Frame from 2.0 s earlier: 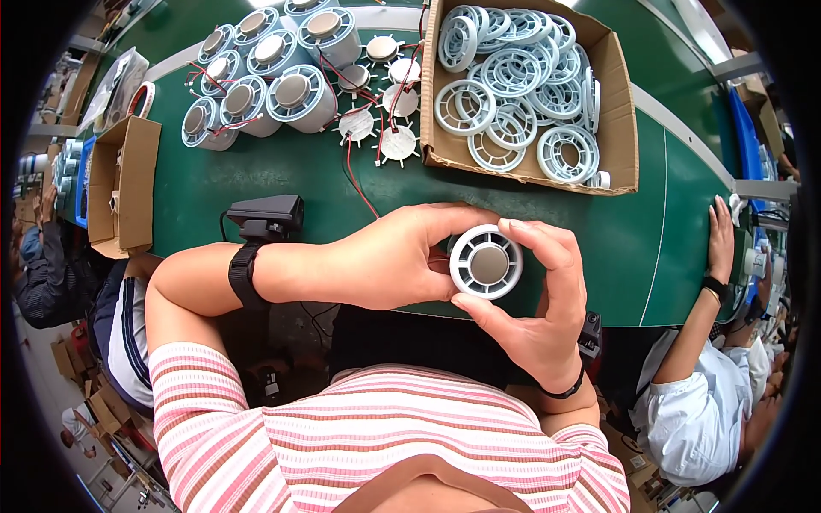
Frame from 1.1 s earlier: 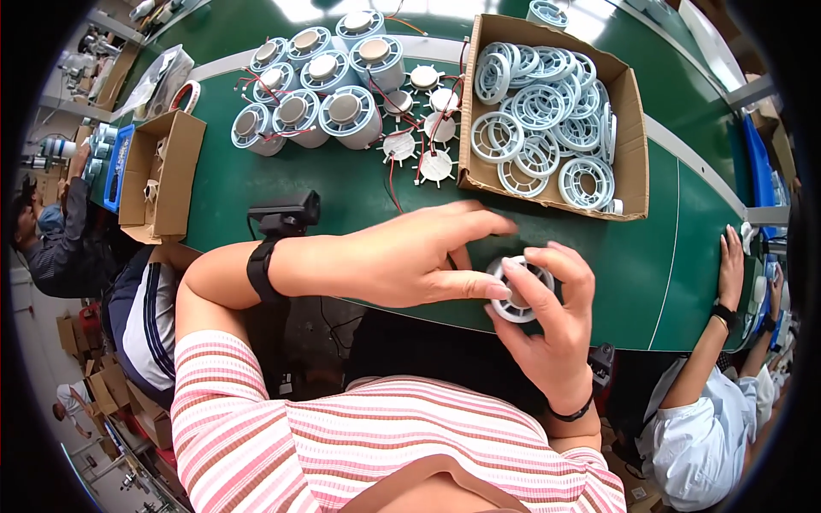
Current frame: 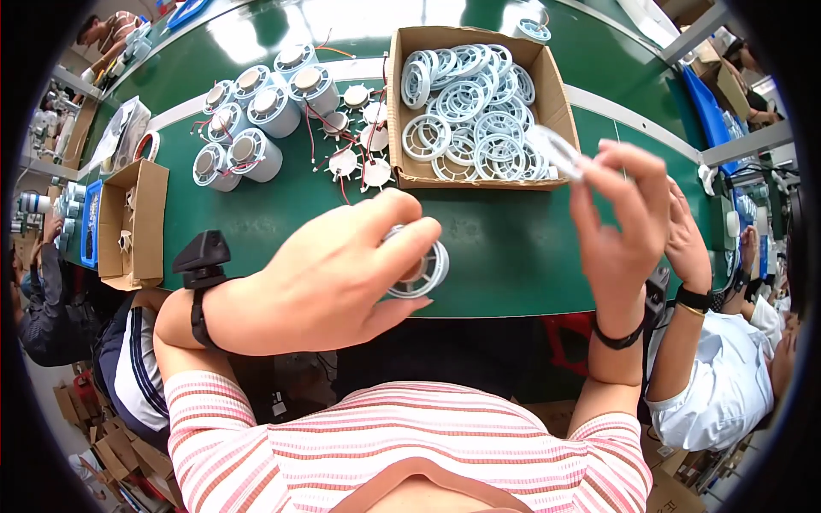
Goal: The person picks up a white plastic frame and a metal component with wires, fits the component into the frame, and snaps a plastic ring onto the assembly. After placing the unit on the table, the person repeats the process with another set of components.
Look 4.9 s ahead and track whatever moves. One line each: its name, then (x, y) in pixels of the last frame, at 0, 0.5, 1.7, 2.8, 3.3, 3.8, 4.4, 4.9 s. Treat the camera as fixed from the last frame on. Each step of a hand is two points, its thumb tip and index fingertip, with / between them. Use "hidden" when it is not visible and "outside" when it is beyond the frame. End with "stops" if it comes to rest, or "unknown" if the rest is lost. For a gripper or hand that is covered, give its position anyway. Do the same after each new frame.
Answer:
pale blue cylindrical housing with wires: (413, 260) (450, 258) (465, 265) (468, 267) (623, 210) hidden hidden hidden
pale blue cylindrical housing with wires: (253, 155) (253, 155) (253, 155) (253, 155) (255, 154) (283, 168) (450, 271) (452, 258)
pale blue spoked plastic ring: (555, 151) (506, 251) (469, 266) (472, 272) (633, 210) hidden hidden hidden
pale blue spoked plastic ring: (499, 156) (499, 156) (499, 156) (499, 156) (499, 156) (499, 155) (519, 241) (520, 243)
left hand: (405, 306)/(437, 237) (445, 297)/(466, 229) (454, 298)/(481, 244) (471, 258)/(485, 245) (253, 154)/(249, 131) (280, 192)/(284, 133) (440, 301)/(461, 240) (452, 293)/(471, 225)
right hand: (575, 181)/(584, 166) (522, 276)/(521, 237) (473, 298)/(473, 217) (472, 296)/(461, 238) (619, 214)/(627, 183) (512, 139)/(513, 128) (544, 262)/(531, 247) (511, 271)/(542, 207)

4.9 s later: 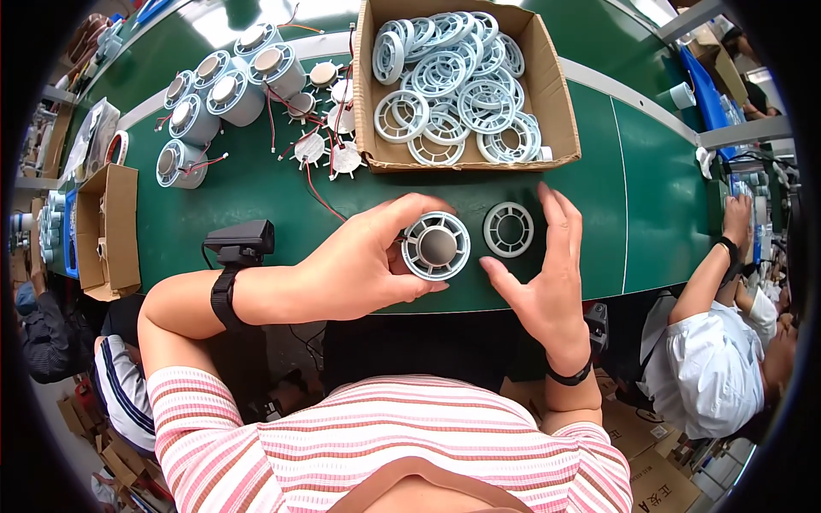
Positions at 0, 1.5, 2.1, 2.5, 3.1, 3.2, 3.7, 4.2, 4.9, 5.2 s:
pale blue cylindrical housing with wires: (435, 246) (466, 252) (659, 195) stops
pale blue cylindrical housing with wires: (235, 97) (235, 97) (241, 115) (329, 195) (427, 257) (429, 256) (449, 248) (449, 252) (450, 254) (563, 227)
pale blue spoked plastic ring: (508, 230) (466, 255) (670, 195) stops
pale blue spoked plastic ring: (488, 105) (488, 105) (488, 105) (516, 109) (502, 241) (504, 243) (447, 248) (448, 251) (450, 256) (573, 226)
left hand: (435, 287)/(454, 212) (446, 244)/(460, 241) (240, 127)/(245, 75) (302, 223)/(303, 124) (418, 291)/(438, 225) (425, 292)/(442, 223) (441, 284)/(460, 219) (442, 284)/(461, 227) (445, 259)/(463, 225) (315, 174)/(296, 138)
right hand: (500, 259)/(533, 191) (470, 278)/(455, 222) (524, 97)/(530, 89) (524, 126)/(527, 117) (506, 262)/(497, 233) (499, 266)/(494, 231) (432, 279)/(457, 193) (442, 285)/(450, 212) (442, 289)/(445, 224) (562, 244)/(571, 201)

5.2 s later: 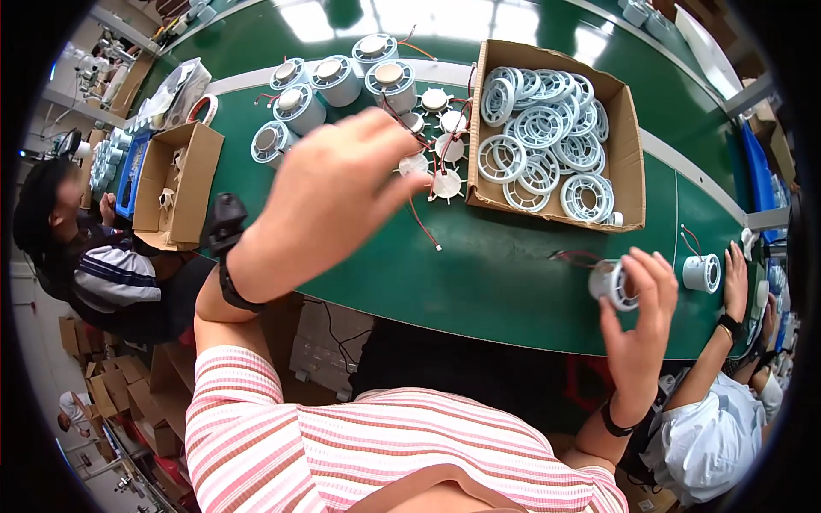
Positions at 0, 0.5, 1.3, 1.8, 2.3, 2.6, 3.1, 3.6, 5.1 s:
pale blue cylindrical housing with wires: (614, 283) (643, 276) (684, 264) (684, 264) (684, 264) (684, 264) (684, 264) hidden hidden
pale blue cylindrical housing with wires: (273, 144) (300, 162) (506, 271) (514, 270) (519, 276) (520, 275) (534, 280) hidden (660, 277)
pale blue cylindrical housing with wires: (298, 108) (298, 108) (298, 108) (298, 108) (298, 108) (298, 108) (298, 108) (292, 124) (510, 277)
pale blue spoked plastic ring: (623, 285) (653, 277) (695, 264) (695, 264) (695, 264) (695, 264) (695, 264) hidden hidden
pale blue spoked plastic ring: hidden hidden (564, 285) (565, 287) (521, 277) (521, 277) (537, 280) hidden (672, 278)
left hand: (412, 190)/(400, 153) (314, 180)/(299, 140) (480, 290)/(526, 239) (499, 305)/(529, 249) (498, 302)/(532, 244) (503, 304)/(532, 249) (498, 282)/(511, 237) (296, 138)/(294, 96) (497, 309)/(527, 252)
right hand: (609, 299)/(626, 261) (577, 139)/(573, 126) (580, 298)/(586, 268) (553, 317)/(573, 264) (498, 308)/(533, 244) (495, 313)/(533, 250) (524, 304)/(556, 252) (633, 216)/(640, 194) (518, 315)/(555, 240)

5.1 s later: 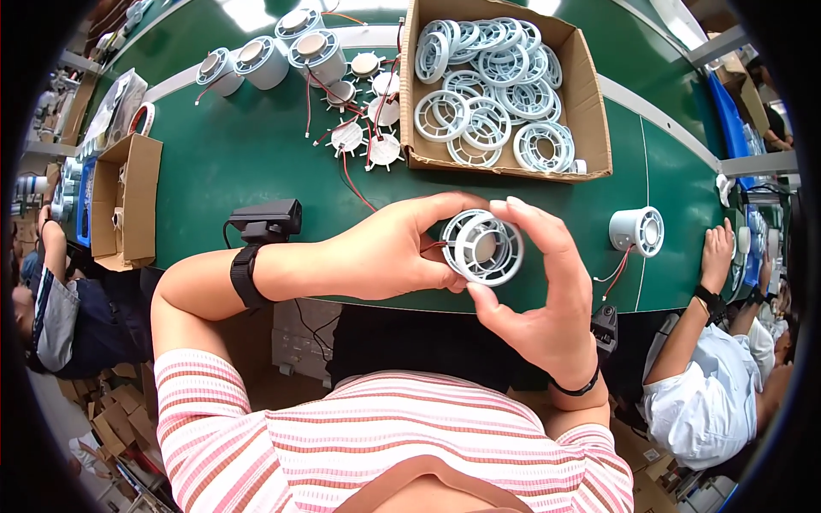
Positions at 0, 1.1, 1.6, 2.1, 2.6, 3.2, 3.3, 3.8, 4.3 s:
pale blue cylindrical housing with wires: (472, 242) (478, 251) (549, 233) (651, 206) (657, 204) (665, 203) stops
pale blue cylindrical housing with wires: (317, 56) (317, 56) (317, 56) (308, 63) (315, 48) (445, 242) (445, 242) (467, 246) (474, 253)
pale blue spoked plastic ring: (489, 249) (481, 250) (558, 232) (663, 205) (669, 204) (677, 203) stops
pale blue spoked plastic ring: hidden hidden hidden hidden hidden (536, 241) (534, 243) (532, 253) (477, 254)
left hand: (462, 278)/(488, 214) (473, 263)/(486, 220) (353, 103)/(342, 83) (341, 77)/(321, 42) (357, 77)/(345, 13) (432, 278)/(464, 210) (432, 279)/(461, 210) (459, 289)/(482, 218) (457, 285)/(491, 226)
right hand: (484, 283)/(514, 199) (479, 286)/(490, 214) (543, 254)/(544, 206) (644, 216)/(662, 184) (524, 83)/(518, 67) (546, 276)/(546, 256) (542, 274)/(544, 249) (517, 279)/(545, 217) (476, 284)/(486, 201)

